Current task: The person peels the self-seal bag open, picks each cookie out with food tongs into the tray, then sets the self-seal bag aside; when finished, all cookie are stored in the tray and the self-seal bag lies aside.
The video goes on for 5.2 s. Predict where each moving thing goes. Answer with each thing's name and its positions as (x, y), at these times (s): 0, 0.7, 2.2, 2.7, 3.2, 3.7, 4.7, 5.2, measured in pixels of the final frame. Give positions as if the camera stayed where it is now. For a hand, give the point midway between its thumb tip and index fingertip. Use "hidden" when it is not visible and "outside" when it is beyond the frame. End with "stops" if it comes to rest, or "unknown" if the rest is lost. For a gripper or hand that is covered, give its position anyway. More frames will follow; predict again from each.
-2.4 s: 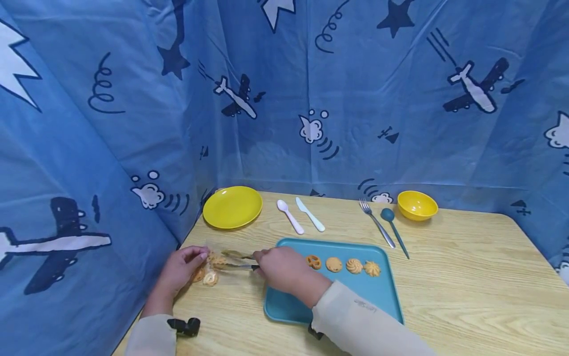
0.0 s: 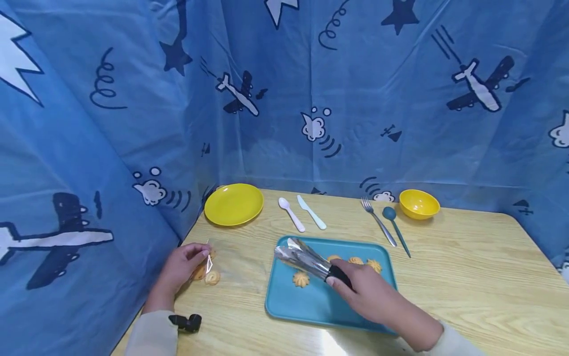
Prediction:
metal food tongs with black grips: (311, 263) (272, 268) (318, 267) (362, 280) (345, 274) (281, 272) (244, 257) (238, 255)
pale swirl ring cookie: (212, 278) (212, 278) (286, 265) (327, 278) (328, 283) stops
right hand: (324, 266) (283, 267) (327, 265) (371, 280) (353, 276) (295, 272) (260, 259) (250, 258)

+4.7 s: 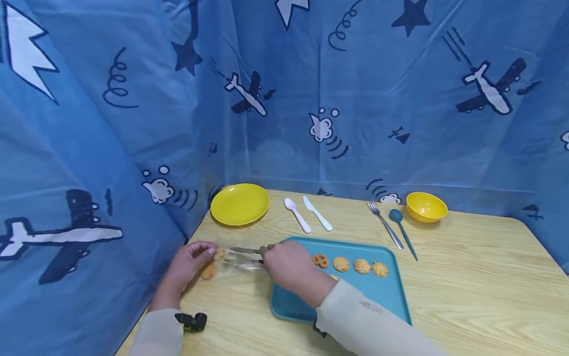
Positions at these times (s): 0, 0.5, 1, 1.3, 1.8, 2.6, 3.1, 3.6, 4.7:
metal food tongs with black grips: (251, 257) (244, 254) (245, 254) (262, 258) (329, 272) (388, 291) (312, 268) (250, 264) (254, 262)
round golden cookie: (220, 254) (220, 254) (220, 255) (235, 258) (293, 266) (353, 288) stops
round orange-brown cookie: (208, 271) (208, 271) (208, 271) (208, 271) (208, 271) (208, 271) (208, 271) (208, 271) (224, 266)
right hand: (267, 259) (257, 258) (259, 258) (274, 259) (340, 273) (397, 293) (321, 269) (266, 264) (267, 261)

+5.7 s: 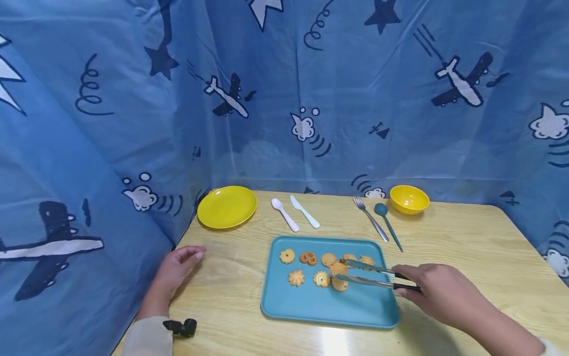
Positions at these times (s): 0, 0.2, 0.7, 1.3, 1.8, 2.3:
metal food tongs with black grips: (378, 276) (394, 283) (398, 291) (441, 270) (468, 265) (484, 266)
round orange-brown cookie: (339, 270) (354, 275) (358, 285) stops
right hand: (387, 277) (403, 285) (408, 293) (446, 275) (472, 271) (487, 274)

